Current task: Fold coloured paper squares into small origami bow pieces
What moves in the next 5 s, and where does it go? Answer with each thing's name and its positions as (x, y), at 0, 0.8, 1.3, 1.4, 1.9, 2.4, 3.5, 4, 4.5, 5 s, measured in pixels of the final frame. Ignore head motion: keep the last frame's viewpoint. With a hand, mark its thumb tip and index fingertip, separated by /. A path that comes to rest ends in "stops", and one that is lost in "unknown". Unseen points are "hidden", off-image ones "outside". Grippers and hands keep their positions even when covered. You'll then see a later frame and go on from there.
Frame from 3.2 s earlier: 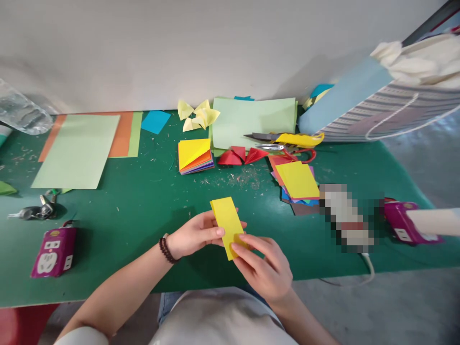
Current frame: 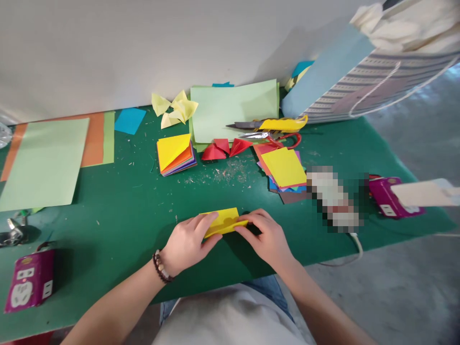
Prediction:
left hand: (217, 235)/(220, 217) (220, 242)/(226, 228) (222, 243)/(226, 226) (221, 243)/(226, 226) (221, 243)/(227, 227) (221, 243)/(227, 226) (226, 240)/(225, 224) (217, 232)/(225, 223) stops
right hand: (237, 225)/(238, 223) (231, 215)/(232, 207) (232, 214)/(233, 209) (232, 214)/(233, 211) (234, 216)/(229, 212) (233, 214)/(228, 212) (233, 214)/(228, 212) (233, 212)/(230, 207) (232, 212)/(231, 208) (243, 214)/(243, 207)

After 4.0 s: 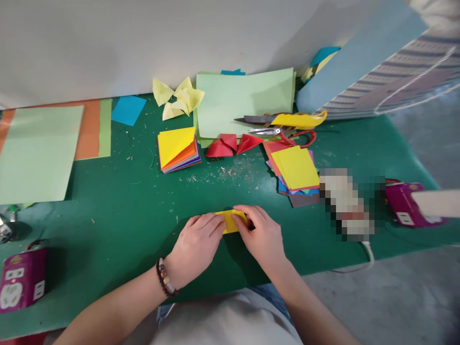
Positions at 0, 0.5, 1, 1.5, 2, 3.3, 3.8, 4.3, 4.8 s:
left hand: (220, 235)/(228, 226) (219, 232)/(227, 227) (219, 233)/(226, 228) (214, 229)/(226, 222) (214, 229)/(227, 225) (211, 230)/(227, 227) (208, 230)/(228, 227) (214, 232)/(229, 227) (218, 235)/(229, 228)
right hand: (238, 215)/(235, 209) (237, 215)/(236, 209) (249, 217)/(249, 210) (234, 225)/(233, 228) (233, 228)/(232, 233) (219, 235)/(220, 240) (226, 236)/(227, 244) (211, 240)/(213, 246) (229, 234)/(232, 241)

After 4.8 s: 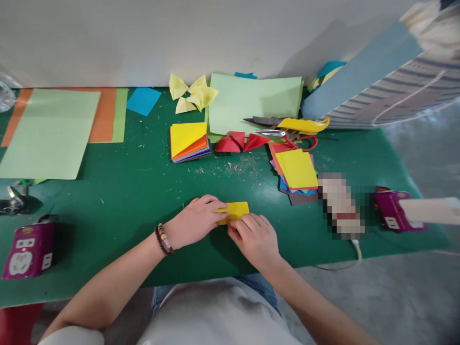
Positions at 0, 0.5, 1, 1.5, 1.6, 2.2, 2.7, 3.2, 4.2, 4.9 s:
yellow paper square: (230, 213) (229, 214) (229, 213) (229, 214) (229, 214) (228, 213) (229, 213) (230, 211) (230, 211) (229, 200)
left hand: (221, 223)/(231, 217) (219, 223)/(231, 217) (219, 223)/(229, 217) (221, 223)/(230, 216) (221, 222)/(229, 217) (220, 223)/(231, 217) (219, 223)/(229, 217) (221, 222)/(231, 217) (214, 218)/(232, 215) (216, 206)/(213, 177)
right hand: (231, 222)/(233, 230) (238, 220)/(240, 229) (239, 218)/(241, 225) (237, 220)/(243, 230) (237, 220)/(243, 230) (237, 222)/(237, 225) (256, 221)/(257, 227) (229, 221)/(229, 228) (214, 223)/(215, 229) (249, 206)/(249, 209)

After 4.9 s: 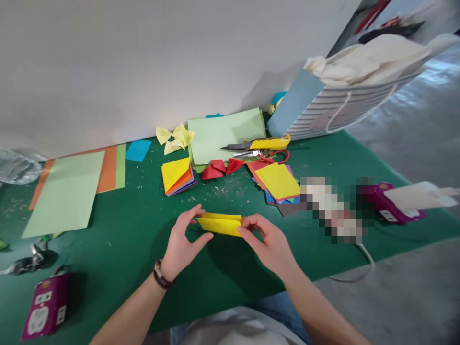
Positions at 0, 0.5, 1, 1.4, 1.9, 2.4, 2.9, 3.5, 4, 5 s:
yellow paper square: (220, 224) (194, 217) (199, 211) (192, 226) (196, 222) (219, 236) (222, 235) (221, 229) stops
left hand: (210, 232)/(202, 206) (181, 220)/(182, 225) (178, 219)/(188, 205) (184, 222)/(183, 201) (191, 228)/(183, 205) (209, 240)/(207, 215) (213, 245)/(217, 241) (220, 242)/(214, 244) (212, 270)/(221, 247) (204, 234)/(214, 232)
right hand: (239, 227)/(241, 230) (208, 209)/(204, 198) (217, 215)/(214, 213) (212, 232)/(202, 221) (221, 219)/(207, 221) (240, 247)/(231, 249) (234, 252)/(231, 249) (228, 242)/(229, 242) (228, 239)/(229, 239) (228, 238)/(225, 239)

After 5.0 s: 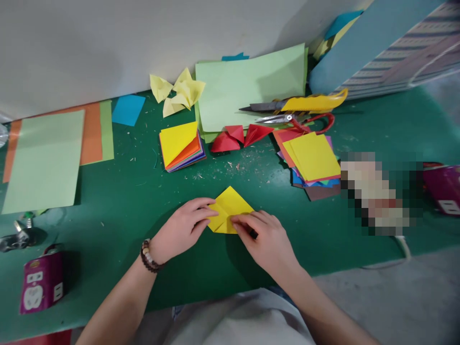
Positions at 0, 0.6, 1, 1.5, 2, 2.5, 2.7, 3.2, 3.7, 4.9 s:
left hand: (208, 220)/(221, 217) (222, 230)/(229, 225) (222, 231)/(229, 224) (221, 228)/(229, 225) (212, 225)/(226, 227) (222, 229)/(229, 227) stops
right hand: (237, 223)/(232, 224) (237, 223)/(231, 224) (239, 230)/(239, 232) (230, 231)/(233, 239) (219, 232)/(223, 238) (244, 229)/(244, 231) (232, 232)/(234, 237) (239, 231)/(241, 240) (246, 233)/(238, 220) (246, 228)/(243, 214)

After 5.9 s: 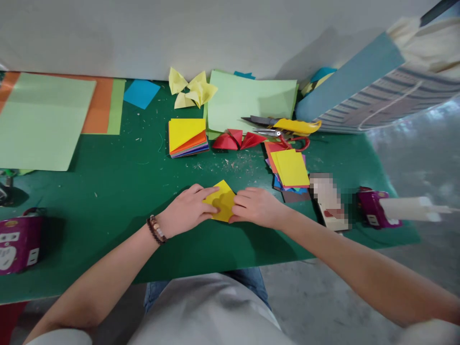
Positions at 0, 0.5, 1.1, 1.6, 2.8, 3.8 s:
yellow paper square: (223, 202) (220, 203) (216, 203) (217, 201) (219, 220) (222, 224)
left hand: (215, 216)/(217, 212) (201, 207)/(212, 211) (203, 205)/(212, 206) (204, 206)/(208, 206) (211, 232)/(215, 223) (213, 240)/(215, 223)
right hand: (227, 219)/(238, 213) (215, 208)/(223, 198) (202, 213)/(217, 200) (218, 221)/(233, 210) (239, 232)/(226, 232) (206, 198)/(213, 202)

